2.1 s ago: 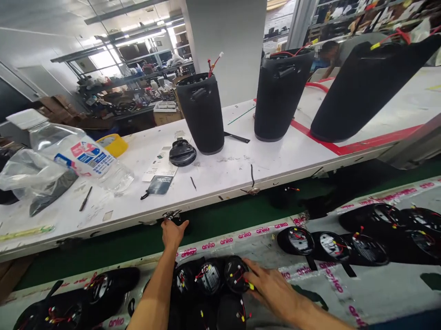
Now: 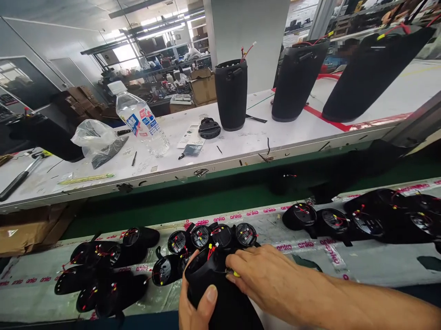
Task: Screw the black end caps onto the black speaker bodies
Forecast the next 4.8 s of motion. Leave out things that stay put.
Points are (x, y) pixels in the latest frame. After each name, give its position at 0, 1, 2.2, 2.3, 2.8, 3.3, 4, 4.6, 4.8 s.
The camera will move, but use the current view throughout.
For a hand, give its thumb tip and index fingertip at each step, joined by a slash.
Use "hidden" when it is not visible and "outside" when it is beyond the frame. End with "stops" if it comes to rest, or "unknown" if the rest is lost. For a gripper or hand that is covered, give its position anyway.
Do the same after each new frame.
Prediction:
yellow and black hand tool: (236, 273) (238, 275) (237, 280) (239, 275) (240, 278) (259, 253) (284, 219) (287, 213) (284, 212)
black speaker body with wires: (219, 293) (216, 292) (215, 300) (220, 301) (221, 305) (225, 302) (230, 297) stops
left hand: (210, 278)/(198, 256) (203, 277)/(192, 256) (188, 288)/(210, 268) (191, 290)/(208, 268) (207, 298)/(205, 268) unknown
right hand: (232, 276)/(237, 279) (234, 277)/(241, 281) (246, 289)/(231, 284) (241, 283)/(236, 280) (242, 277)/(248, 277) (246, 270)/(248, 271) (251, 252)/(249, 255) (252, 250)/(248, 249) (251, 250)/(249, 250)

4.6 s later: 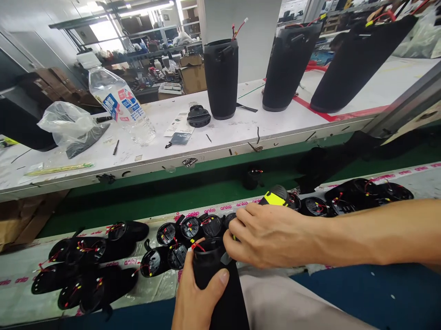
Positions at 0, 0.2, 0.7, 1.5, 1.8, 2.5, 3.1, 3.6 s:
yellow and black hand tool: (273, 200) (270, 199) (291, 193) (230, 261) (229, 264) (236, 242) (232, 264) (231, 263)
black speaker body with wires: (218, 286) (218, 285) (213, 287) (215, 286) (216, 288) (211, 286) (186, 275) (183, 277)
left hand: (222, 264)/(206, 243) (221, 263)/(204, 245) (209, 256)/(201, 241) (216, 261)/(201, 244) (214, 264)/(196, 249) (185, 259)/(203, 253) (152, 269)/(176, 246) (147, 273)/(172, 244)
right hand: (239, 236)/(235, 236) (238, 237)/(236, 237) (246, 230)/(247, 233) (239, 252)/(238, 255) (249, 259)/(243, 263) (231, 251)/(233, 249) (220, 314)/(214, 254) (218, 308)/(211, 253)

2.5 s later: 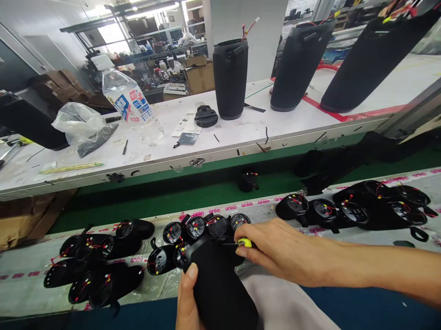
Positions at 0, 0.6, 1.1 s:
yellow and black hand tool: (245, 243) (239, 265) (239, 264)
black speaker body with wires: (219, 286) (194, 274) (192, 276)
left hand: (193, 258)/(210, 253) (161, 267)/(183, 245) (157, 270)/(180, 243)
right hand: (240, 251)/(241, 250) (228, 315)/(221, 254) (227, 308)/(219, 253)

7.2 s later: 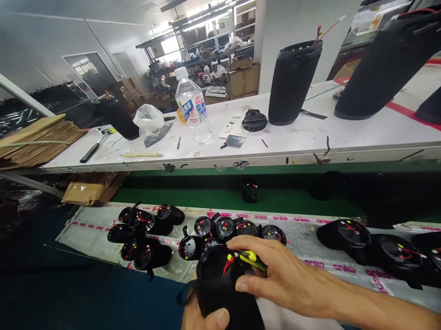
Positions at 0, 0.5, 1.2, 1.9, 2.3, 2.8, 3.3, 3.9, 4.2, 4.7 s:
yellow and black hand tool: (253, 260) (265, 236) (246, 189) (245, 187) (269, 191) (279, 215) (267, 253) (267, 271) stops
black speaker body with wires: (227, 291) (171, 216) (185, 220) stops
black speaker body with wires: (250, 192) (250, 192) (244, 186) (241, 185) (243, 208) (240, 250) (250, 279) (250, 283) (251, 284) (255, 283)
right hand: (237, 281)/(228, 246) (254, 240)/(249, 234) (245, 196)/(244, 188) (242, 194)/(241, 187) (256, 192)/(254, 195) (269, 218)/(263, 215) (264, 261)/(276, 261) (283, 272)/(282, 279) (285, 272)/(279, 275) (288, 266)/(282, 271)

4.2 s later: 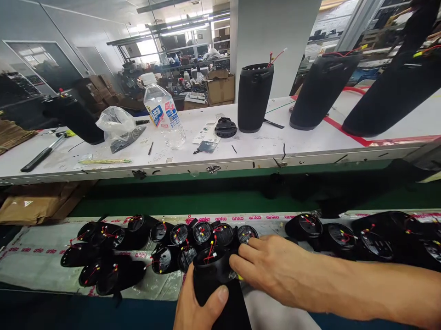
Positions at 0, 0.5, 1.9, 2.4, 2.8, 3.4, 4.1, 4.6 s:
yellow and black hand tool: (238, 276) (239, 273) (240, 271) (238, 272) (242, 267) (239, 267) (239, 273) (243, 269)
left hand: (221, 281)/(209, 263) (226, 277)/(211, 256) (225, 271)/(210, 253) (225, 273)/(206, 253) (217, 270)/(215, 247) (209, 271)/(207, 244) (222, 269)/(207, 249) (220, 266)/(210, 244)
right hand: (254, 273)/(248, 276) (256, 266)/(251, 272) (247, 268)/(252, 276) (251, 267)/(250, 273) (239, 271)/(245, 267) (235, 269)/(244, 268) (245, 266)/(249, 271) (236, 272)/(244, 267)

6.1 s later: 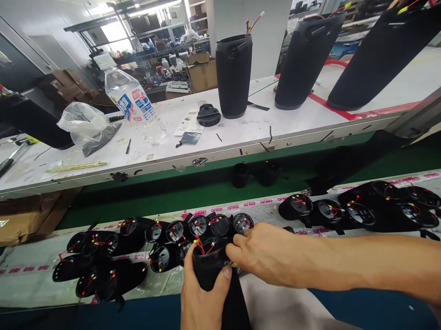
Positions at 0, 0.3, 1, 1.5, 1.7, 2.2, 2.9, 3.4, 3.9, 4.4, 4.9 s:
left hand: (220, 261)/(196, 242) (215, 265)/(196, 243) (213, 267)/(193, 243) (215, 270)/(193, 248) (214, 268)/(191, 247) (212, 266)/(196, 242) (216, 265)/(195, 244) (217, 264)/(194, 246) (214, 262)/(190, 248) (203, 264)/(196, 240) (199, 264)/(180, 246)
right hand: (248, 255)/(245, 263) (237, 257)/(243, 262) (228, 265)/(238, 263) (239, 258)/(239, 265) (240, 257)/(238, 264) (226, 269)/(232, 262) (234, 259)/(237, 263) (242, 256)/(237, 261) (243, 258)/(239, 265) (225, 265)/(229, 256) (226, 271)/(234, 272)

